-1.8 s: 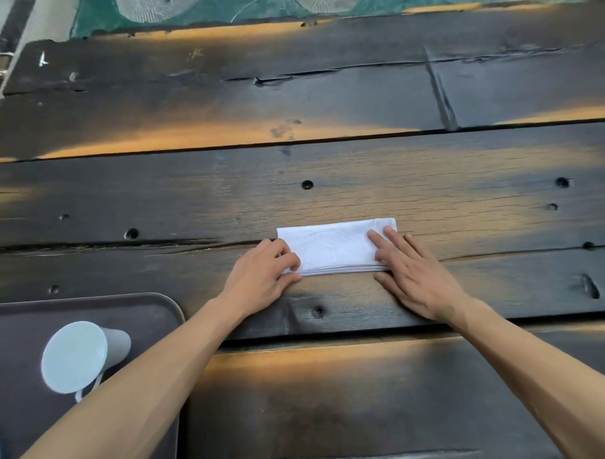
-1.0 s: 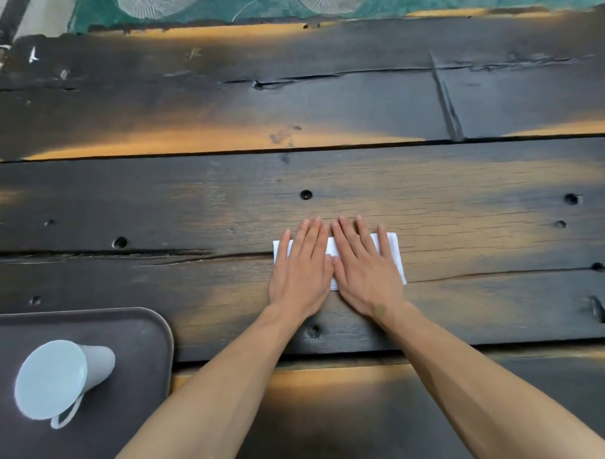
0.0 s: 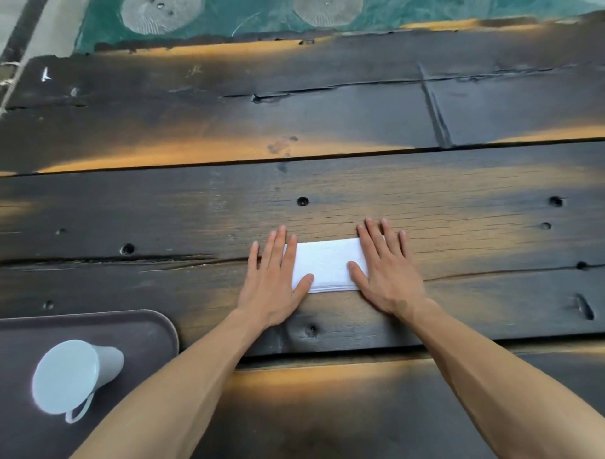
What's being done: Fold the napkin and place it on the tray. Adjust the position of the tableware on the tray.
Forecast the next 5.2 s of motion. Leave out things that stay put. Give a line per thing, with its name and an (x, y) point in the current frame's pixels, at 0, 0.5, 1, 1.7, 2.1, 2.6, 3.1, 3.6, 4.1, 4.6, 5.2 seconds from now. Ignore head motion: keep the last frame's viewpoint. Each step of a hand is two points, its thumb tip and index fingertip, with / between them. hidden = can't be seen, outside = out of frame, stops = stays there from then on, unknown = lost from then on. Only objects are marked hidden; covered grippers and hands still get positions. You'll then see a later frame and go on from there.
white folded napkin: (332, 265) (334, 268) (331, 277) (240, 401) outside outside outside outside stops
left hand: (308, 273)/(289, 235) (292, 270)/(284, 241) (271, 270)/(269, 261) (131, 401)/(136, 383) outside outside outside outside outside outside outside
right hand: (351, 261)/(363, 226) (378, 264)/(377, 235) (380, 272)/(392, 266) (320, 375)/(325, 362) outside/(179, 455) outside outside outside outside outside outside

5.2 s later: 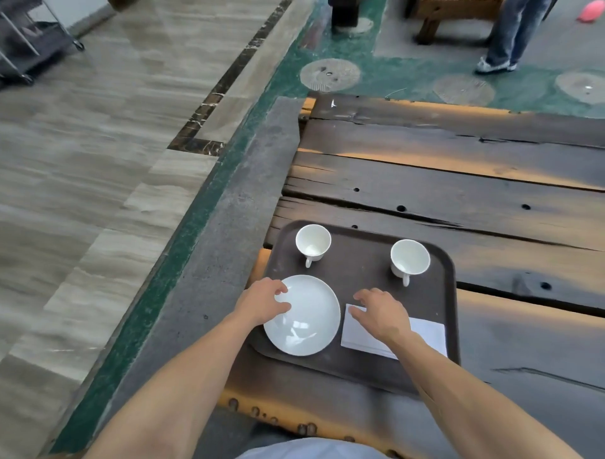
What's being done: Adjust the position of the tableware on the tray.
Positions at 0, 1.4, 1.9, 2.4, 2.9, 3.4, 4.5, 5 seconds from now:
left hand: (289, 301)/(285, 287) (310, 257)/(308, 228) (312, 256)/(309, 229) (314, 256)/(310, 231) (302, 264)/(296, 244) (333, 288)/(326, 283) (405, 272)/(404, 238) (403, 272)/(398, 241)
right hand: (351, 303)/(354, 293) (310, 258)/(324, 232) (312, 259)/(327, 233) (313, 260)/(328, 234) (328, 270)/(337, 258) (373, 291)/(376, 287) (409, 279)/(418, 249) (402, 276)/(413, 251)

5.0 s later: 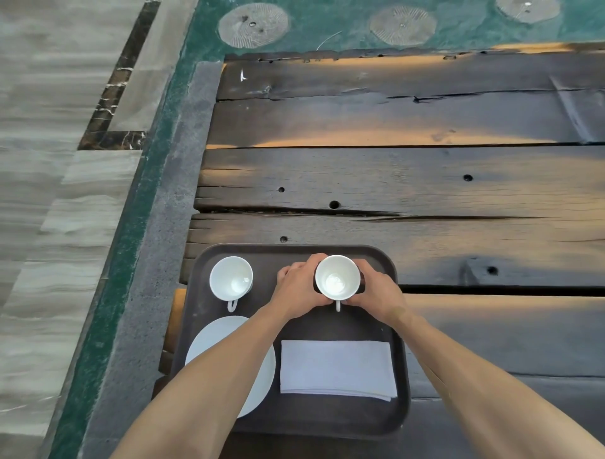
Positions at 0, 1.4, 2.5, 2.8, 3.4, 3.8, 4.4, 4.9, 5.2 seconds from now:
left hand: (336, 297)/(327, 258) (324, 304)/(315, 270) (203, 387)/(203, 344) (192, 398)/(194, 341) (198, 400)/(192, 338) stops
right hand: (337, 300)/(347, 263) (340, 304)/(351, 277) (270, 389)/(281, 347) (260, 407)/(272, 350) (255, 410)/(273, 348) (255, 406)/(273, 344) stops

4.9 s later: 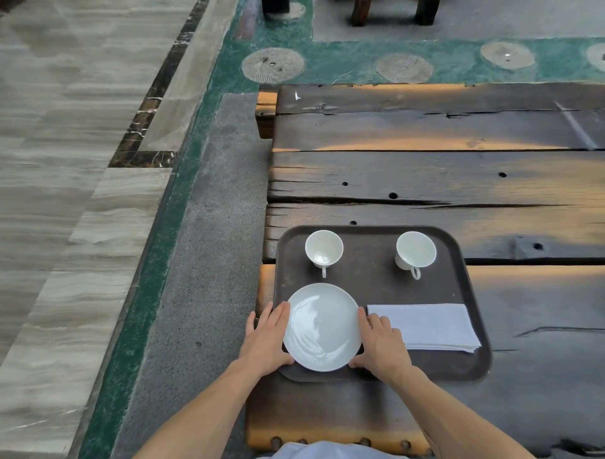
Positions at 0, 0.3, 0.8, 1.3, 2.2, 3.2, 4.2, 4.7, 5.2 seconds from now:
left hand: (294, 354)/(285, 299) (296, 354)/(285, 300) (282, 337)/(286, 299) (368, 337)/(366, 316) (368, 340)/(378, 332) (365, 367)/(375, 356) (422, 329)/(412, 308) (422, 331)/(409, 304) (427, 333)/(411, 299)
right hand: (349, 360)/(360, 307) (350, 360)/(361, 308) (362, 345)/(366, 318) (445, 338)/(435, 316) (488, 347)/(473, 343) (494, 369)/(489, 363) (437, 327)/(432, 307) (430, 329)/(431, 303) (429, 325)/(428, 296)

